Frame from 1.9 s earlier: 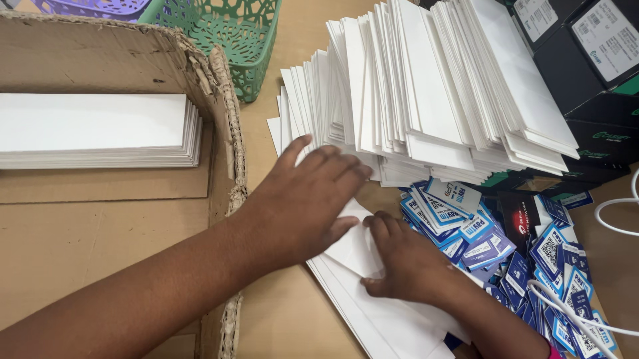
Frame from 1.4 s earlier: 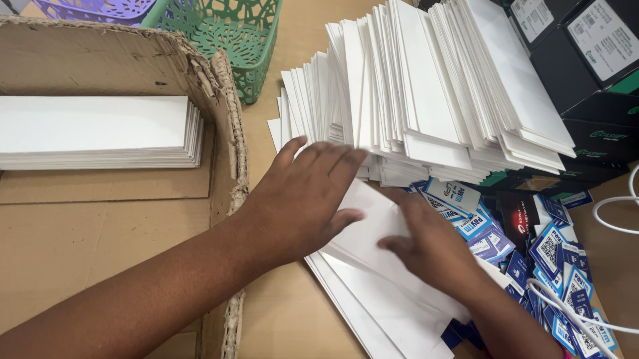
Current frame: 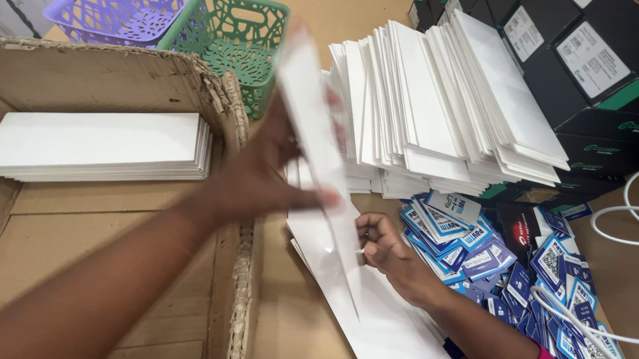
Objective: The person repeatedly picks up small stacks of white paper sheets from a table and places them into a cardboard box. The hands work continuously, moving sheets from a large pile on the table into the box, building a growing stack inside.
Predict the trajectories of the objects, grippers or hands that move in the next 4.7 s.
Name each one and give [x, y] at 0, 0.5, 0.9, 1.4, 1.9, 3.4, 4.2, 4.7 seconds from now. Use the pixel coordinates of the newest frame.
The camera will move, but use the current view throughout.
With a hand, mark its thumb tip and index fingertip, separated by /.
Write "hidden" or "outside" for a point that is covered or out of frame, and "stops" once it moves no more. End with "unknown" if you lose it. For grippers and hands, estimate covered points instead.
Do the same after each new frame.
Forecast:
small stack of white paper sheets: [321, 170] [143, 144] [92, 137] [97, 138] [102, 136] [114, 142] stops
small stack of white paper sheets: hidden [356, 288] [356, 288] [356, 288] [356, 288] [367, 268] [391, 201] [406, 196]
right hand: [364, 246]/[354, 223] [344, 250]/[338, 230] [343, 253]/[336, 234] [342, 257]/[335, 237] [342, 282]/[344, 245] [364, 294]/[374, 221] [419, 239]/[425, 209] [392, 233]/[399, 197]

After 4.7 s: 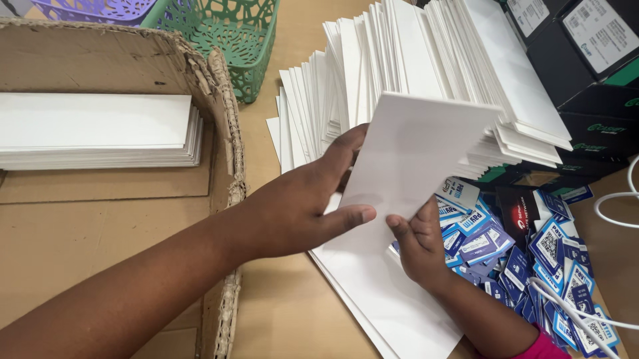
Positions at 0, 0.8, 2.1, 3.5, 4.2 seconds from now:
small stack of white paper sheets: [404, 179] [363, 243] [90, 119] [86, 126] [86, 126]
small stack of white paper sheets: hidden hidden [365, 270] [357, 267] [350, 252]
left hand: [377, 226]/[369, 124] [344, 237]/[411, 202] [92, 154]/[70, 105] [349, 196]/[345, 130] [327, 202]/[346, 157]
right hand: [390, 219]/[398, 182] [442, 270]/[404, 231] [348, 296]/[370, 220] [341, 311]/[349, 246] [379, 288]/[375, 251]

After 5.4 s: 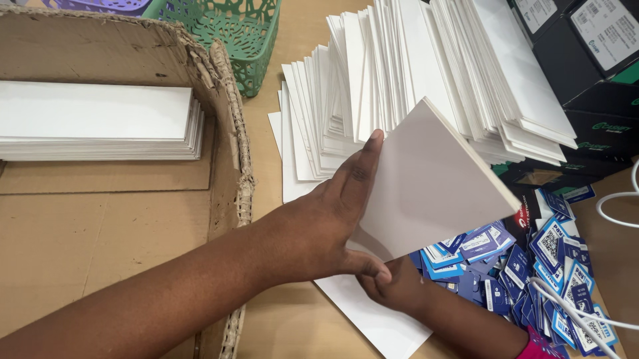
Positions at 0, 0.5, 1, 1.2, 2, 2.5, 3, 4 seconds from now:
small stack of white paper sheets: [419, 189] [430, 200] [50, 58] [88, 104] [96, 108] [87, 104] [92, 105] [95, 110]
left hand: [387, 284]/[369, 132] [372, 265]/[388, 109] [102, 139]/[119, 50] [85, 144]/[124, 72] [81, 149]/[71, 94] [193, 156]/[190, 116] [163, 143]/[164, 83] [329, 181]/[332, 125]
right hand: [359, 258]/[348, 237] [331, 295]/[324, 259] [324, 294]/[326, 238] [326, 291]/[324, 235] [327, 287]/[320, 237] [326, 288]/[317, 240] [327, 314]/[337, 226] [336, 291]/[345, 222]

